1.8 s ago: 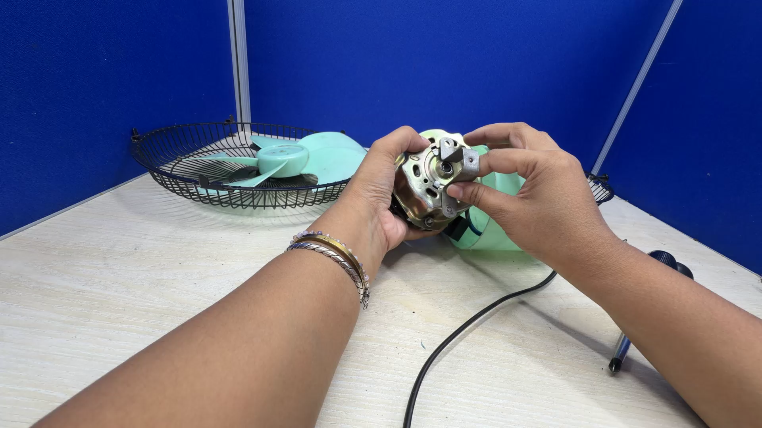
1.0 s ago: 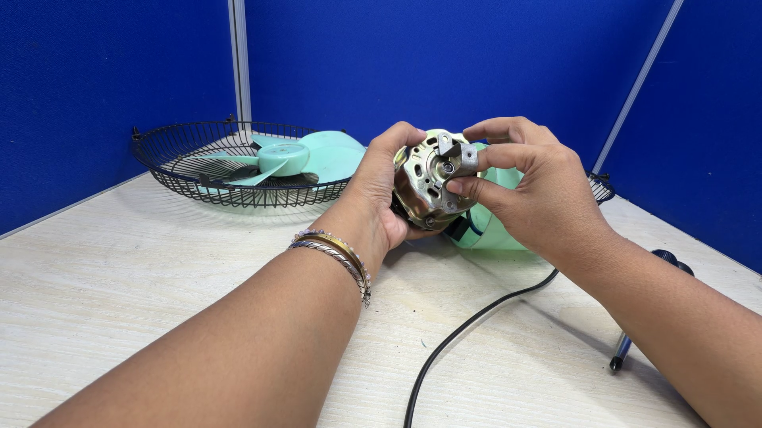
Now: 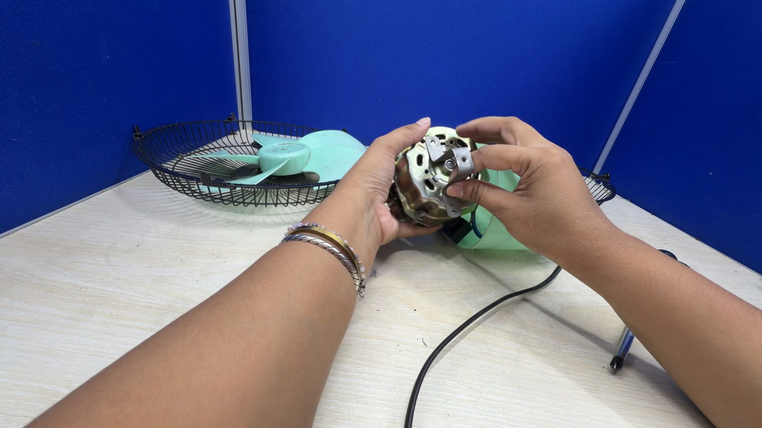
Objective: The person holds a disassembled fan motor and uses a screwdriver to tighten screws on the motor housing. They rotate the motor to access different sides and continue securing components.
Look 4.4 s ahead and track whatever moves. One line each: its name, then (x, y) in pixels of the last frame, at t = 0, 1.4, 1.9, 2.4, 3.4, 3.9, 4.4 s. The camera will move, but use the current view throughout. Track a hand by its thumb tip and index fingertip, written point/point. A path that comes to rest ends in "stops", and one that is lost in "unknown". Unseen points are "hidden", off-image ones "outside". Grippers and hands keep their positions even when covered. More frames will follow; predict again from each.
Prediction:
metal fan motor: (430, 178) (428, 184) (444, 180) (482, 183) (460, 194) (422, 121) (461, 156)
small metal bracket: (455, 168) (482, 152) (513, 127) (534, 126) (522, 139) (510, 147) (504, 138)
left hand: (426, 117)/(432, 152) (408, 148)/(399, 162) (464, 186)/(391, 160) (497, 185)/(464, 141) (487, 198)/(432, 173) (416, 102)/(401, 119) (459, 140)/(452, 144)
right hand: (451, 195)/(450, 183) (478, 176)/(481, 174) (501, 145)/(504, 145) (523, 144)/(530, 138) (513, 158)/(518, 154) (506, 167)/(511, 164) (501, 164)/(499, 152)

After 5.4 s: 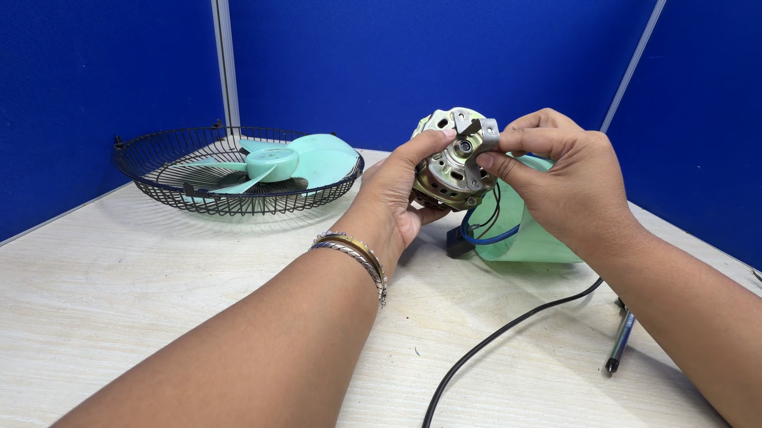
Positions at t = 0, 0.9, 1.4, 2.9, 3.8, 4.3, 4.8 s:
small metal bracket: (480, 141) (474, 143) (473, 146) (470, 148) (470, 147) (466, 148) (466, 155)
right hand: (481, 165)/(479, 156) (475, 166)/(473, 159) (474, 168)/(473, 161) (472, 169)/(471, 163) (473, 169)/(472, 163) (494, 146)/(497, 124) (642, 221)/(635, 214)

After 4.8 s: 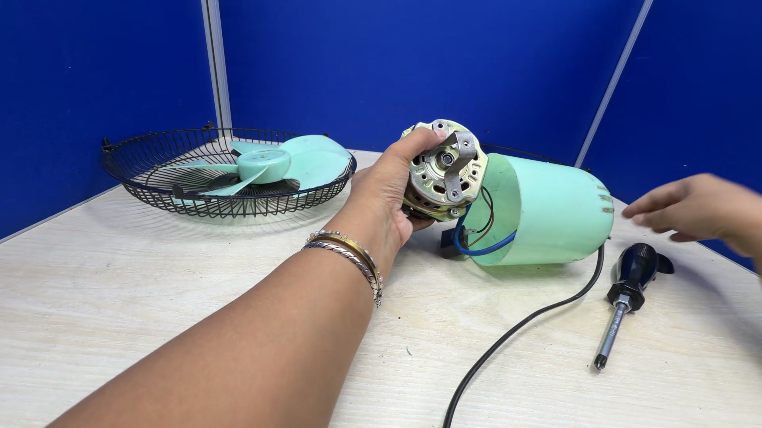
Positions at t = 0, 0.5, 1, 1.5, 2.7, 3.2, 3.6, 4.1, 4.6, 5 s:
metal fan motor: (443, 171) (450, 173) (456, 178) (453, 185) (458, 189) stops
small metal bracket: (460, 156) (468, 157) (478, 163) (474, 163) (480, 166) (482, 166) (485, 167) stops
small metal screw: hidden hidden (477, 122) (454, 136) (461, 137) stops
left hand: (440, 132)/(427, 150) (450, 135)/(434, 154) (457, 136)/(446, 149) (451, 140)/(443, 156) (460, 144)/(444, 163) (463, 144)/(446, 159) (463, 143)/(445, 160) (464, 145)/(448, 159) (463, 147)/(448, 164) (465, 148)/(444, 168)
right hand: (635, 219)/(628, 213) (611, 221)/(606, 213) (488, 128)/(479, 114) (469, 138)/(457, 125) (474, 139)/(468, 134) (477, 137)/(470, 131) (477, 139)/(469, 132) (474, 139)/(466, 130) (479, 144)/(471, 134) (482, 144)/(473, 131)

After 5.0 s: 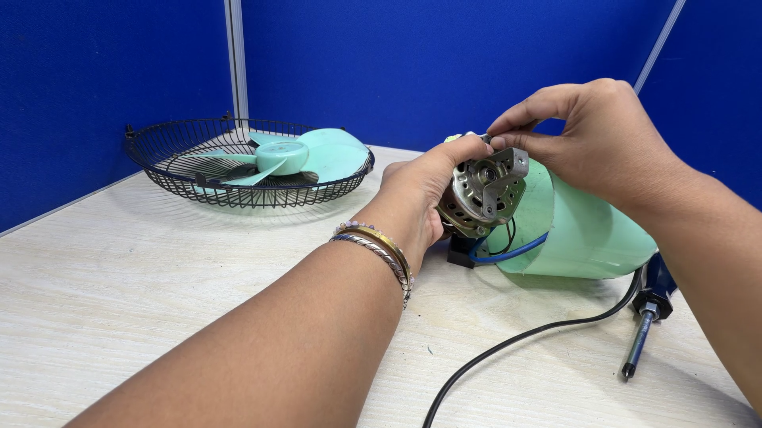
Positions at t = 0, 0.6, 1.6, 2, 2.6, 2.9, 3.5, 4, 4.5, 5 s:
metal fan motor: (480, 189) (478, 192) (478, 193) (476, 192) (478, 192) (477, 192) (476, 192) (473, 192) (464, 188) (464, 192)
small metal bracket: (507, 170) (507, 174) (507, 177) (507, 177) (507, 179) (507, 177) (505, 178) (496, 181) (487, 178) (487, 182)
small metal screw: (487, 138) (487, 142) (490, 144) (489, 145) (487, 146) (491, 147) (486, 145) (487, 148) (476, 146) (477, 151)
black-handled screwdriver: (651, 306) (651, 306) (651, 306) (651, 306) (651, 306) (651, 306) (651, 306) (651, 306) (651, 306) (713, 247)
left hand: (487, 145)/(462, 165) (488, 149)/(469, 161) (489, 151)/(469, 164) (489, 151)/(469, 167) (488, 155)/(460, 176) (488, 153)/(464, 170) (489, 153)/(469, 167) (480, 153)/(458, 169) (471, 152)/(449, 166) (471, 158)/(448, 174)
right hand: (504, 142)/(496, 128) (508, 149)/(497, 136) (503, 150)/(499, 139) (502, 154)/(504, 144) (502, 150)/(503, 143) (502, 154)/(498, 141) (499, 149)/(500, 141) (541, 128)/(545, 111) (650, 253)/(693, 273) (632, 235)/(653, 225)

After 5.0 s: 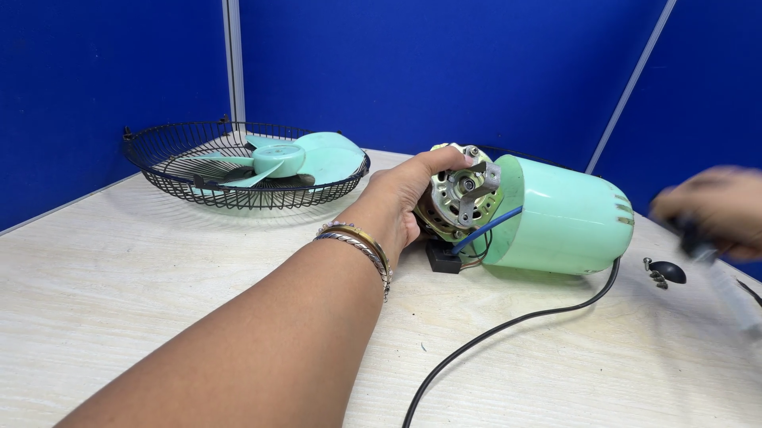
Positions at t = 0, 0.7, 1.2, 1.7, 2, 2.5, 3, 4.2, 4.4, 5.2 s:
metal fan motor: (460, 193) (460, 191) (426, 176) (429, 180) (432, 180) stops
small metal bracket: (482, 183) (490, 180) (453, 169) (457, 173) (459, 173) (458, 170) (461, 171) (466, 178) stops
small metal screw: (473, 152) (473, 149) (439, 139) (442, 140) (442, 140) (440, 139) (444, 140) (452, 147) stops
black-handled screwdriver: (700, 246) (641, 85) (630, 88) (642, 86) (650, 85) (646, 87) (647, 84) (642, 90) (633, 101) (645, 86)
left hand: (467, 160)/(444, 175) (470, 154)/(450, 170) (436, 142)/(417, 155) (440, 147)/(417, 162) (442, 148)/(419, 162) (439, 147)/(414, 161) (444, 147)/(418, 161) (450, 153)/(420, 167) (449, 152)/(421, 167) (449, 153)/(407, 165)
right hand: (626, 235)/(647, 226) (740, 67)/(689, 88) (666, 98)/(735, 44) (655, 119)/(742, 55) (654, 110)/(748, 48) (643, 101)/(738, 43) (690, 68)/(733, 26) (747, 67)/(727, 49) (717, 58)/(721, 63) (714, 69)/(733, 40)

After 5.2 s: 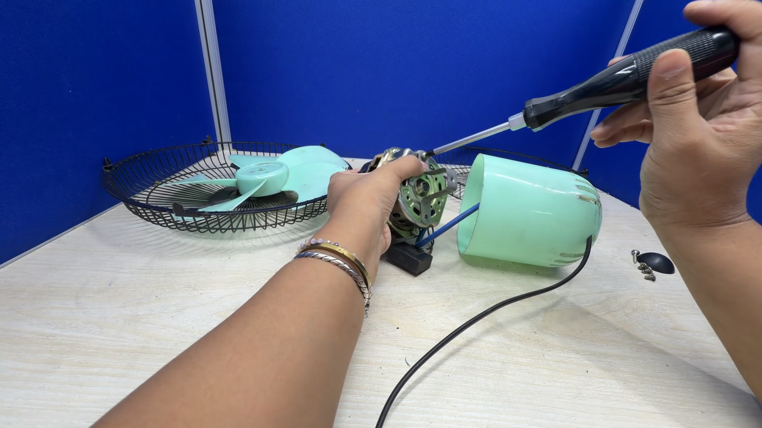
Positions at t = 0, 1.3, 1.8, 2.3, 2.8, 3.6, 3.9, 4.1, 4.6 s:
black-handled screwdriver: (561, 103) (549, 116) (552, 110) (557, 113) (557, 113) (556, 119) (557, 111) (557, 123) (554, 123)
left hand: (422, 163)/(385, 176) (413, 164)/(353, 173) (418, 166)/(355, 174) stops
right hand: (661, 68)/(676, 40) (634, 77)/(654, 67) (644, 72)/(658, 53) (656, 61)/(666, 52) (652, 71)/(669, 53) (674, 78)/(673, 58) (675, 80)/(672, 43) (662, 67)/(661, 89) (656, 67)/(652, 94)

